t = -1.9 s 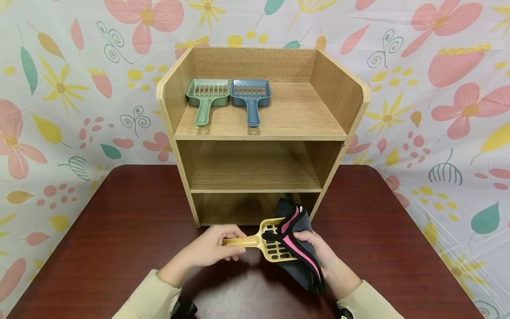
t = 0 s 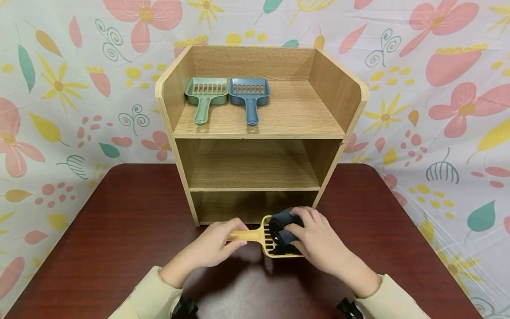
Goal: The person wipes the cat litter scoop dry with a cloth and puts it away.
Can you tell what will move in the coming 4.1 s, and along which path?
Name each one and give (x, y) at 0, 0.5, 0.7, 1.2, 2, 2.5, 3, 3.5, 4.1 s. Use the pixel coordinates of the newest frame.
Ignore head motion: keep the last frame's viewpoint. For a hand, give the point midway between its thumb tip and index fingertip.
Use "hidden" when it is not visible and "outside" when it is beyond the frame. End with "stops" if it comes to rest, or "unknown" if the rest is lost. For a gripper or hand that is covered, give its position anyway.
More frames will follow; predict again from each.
dark gray and pink cloth: (285, 231) (287, 238) (288, 235) (288, 237) (297, 241) (299, 239) (299, 240) (302, 241) (315, 245)
right hand: (297, 237) (285, 236) (285, 239) (294, 223) (307, 217) (306, 212) (309, 213) (314, 216) (328, 225)

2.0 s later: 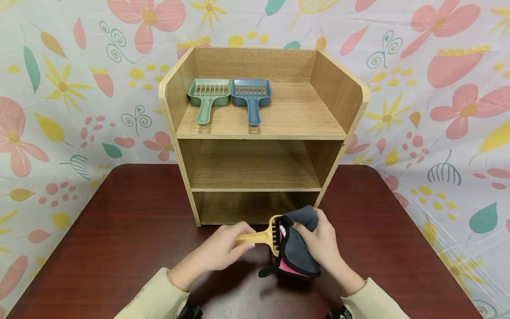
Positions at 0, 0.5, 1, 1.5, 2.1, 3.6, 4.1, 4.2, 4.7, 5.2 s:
yellow cat litter scoop: (271, 237) (269, 234) (270, 230) (271, 229) (264, 227) (290, 147) (296, 124) (298, 123) (305, 121) (301, 110)
dark gray and pink cloth: (298, 242) (300, 240) (300, 240) (303, 242) (316, 246) (343, 258) stops
left hand: (263, 241) (259, 238) (261, 237) (261, 237) (250, 235) (266, 162) (291, 141) (300, 143) (318, 159) (322, 140)
right hand: (309, 217) (307, 213) (310, 213) (315, 216) (329, 225) (352, 223) stops

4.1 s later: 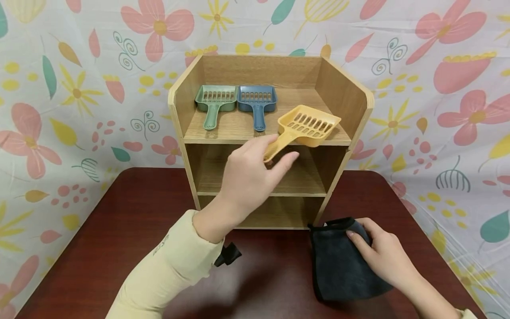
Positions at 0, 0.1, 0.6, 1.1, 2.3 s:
yellow cat litter scoop: (301, 129) (303, 129) (309, 127) (306, 117) (299, 105)
dark gray and pink cloth: (347, 261) (347, 262) (347, 261) (347, 262) (319, 271)
left hand: (296, 146) (305, 149) (322, 164) (327, 145) (319, 125)
right hand: (356, 228) (356, 228) (358, 230) (356, 230) (330, 235)

